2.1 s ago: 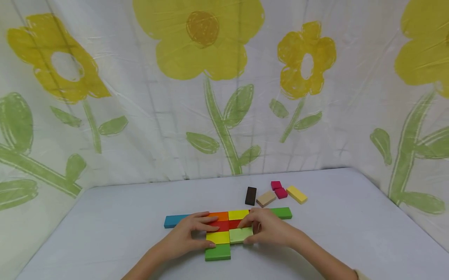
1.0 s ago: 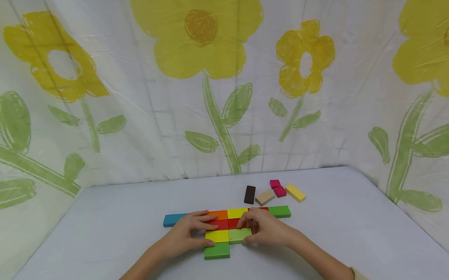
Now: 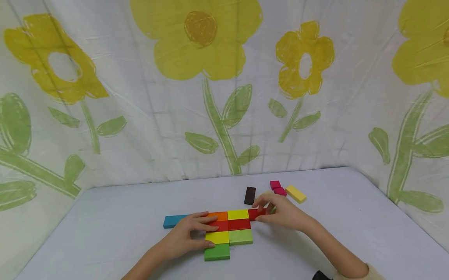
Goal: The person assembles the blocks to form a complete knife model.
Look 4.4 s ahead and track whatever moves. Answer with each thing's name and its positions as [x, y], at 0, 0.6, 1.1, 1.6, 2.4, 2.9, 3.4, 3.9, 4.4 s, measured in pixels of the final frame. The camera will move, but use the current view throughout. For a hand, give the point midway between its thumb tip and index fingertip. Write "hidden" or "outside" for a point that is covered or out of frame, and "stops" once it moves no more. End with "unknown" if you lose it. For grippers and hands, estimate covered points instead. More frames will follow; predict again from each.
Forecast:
pale yellow rectangular block: [296, 194] [296, 194] [296, 194] [295, 193] [292, 192] [280, 197] [265, 212] [257, 222] [250, 234]
right hand: [252, 214] [274, 194] [288, 189] [292, 193] [288, 192] [276, 200] [259, 213] [251, 222] [244, 235]

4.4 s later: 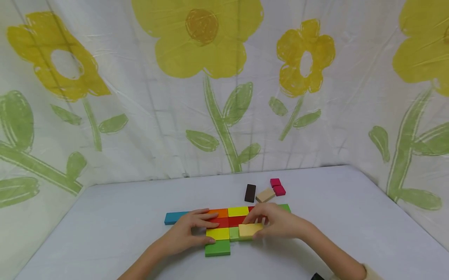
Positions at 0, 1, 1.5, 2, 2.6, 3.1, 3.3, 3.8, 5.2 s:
pale yellow rectangular block: [250, 230] [242, 243] stops
right hand: [244, 232] [236, 244] [235, 246] [235, 247] [235, 248] [237, 239] [239, 234] [249, 213] [260, 196]

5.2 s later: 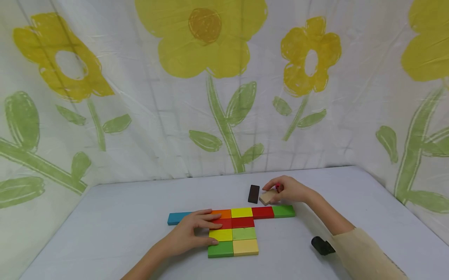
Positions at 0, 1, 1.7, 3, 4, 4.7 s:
tan wooden rectangular block: [269, 197] [269, 197] [270, 195] [265, 217] [265, 221] [265, 222]
right hand: [263, 197] [263, 199] [264, 196] [258, 218] [257, 223] [257, 225]

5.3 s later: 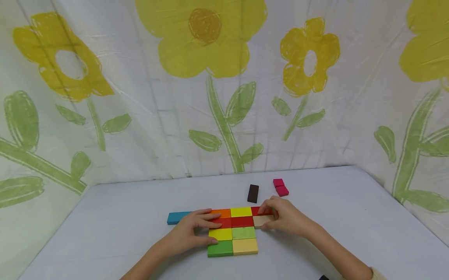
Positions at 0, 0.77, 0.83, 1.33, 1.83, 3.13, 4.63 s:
dark brown rectangular block: [253, 194] [253, 194] [253, 194] [253, 194] [253, 193] [256, 190] [265, 202]
right hand: [257, 222] [258, 202] [257, 199] [251, 191] [247, 194] [251, 193] [259, 205]

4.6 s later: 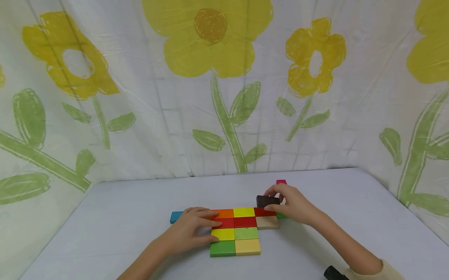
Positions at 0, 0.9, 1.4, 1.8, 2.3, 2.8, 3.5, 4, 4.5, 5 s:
dark brown rectangular block: [268, 202] [270, 220] [269, 228] [270, 230] stops
right hand: [262, 205] [264, 223] [263, 230] [263, 233] [263, 235] [264, 236] [264, 234] [263, 221] [266, 202] [278, 188]

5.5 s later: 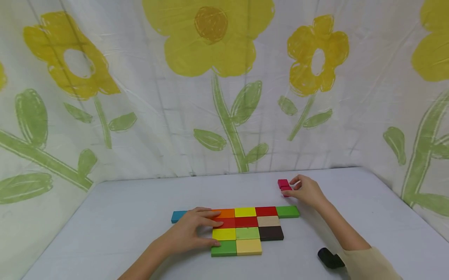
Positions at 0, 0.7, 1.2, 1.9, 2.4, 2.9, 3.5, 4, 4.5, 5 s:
small magenta square block: [287, 191] [291, 191] [292, 191] [290, 199] [289, 205] [287, 211] [286, 218] stops
right hand: [285, 190] [290, 191] [289, 192] [286, 202] [286, 207] [284, 214] [282, 220] stops

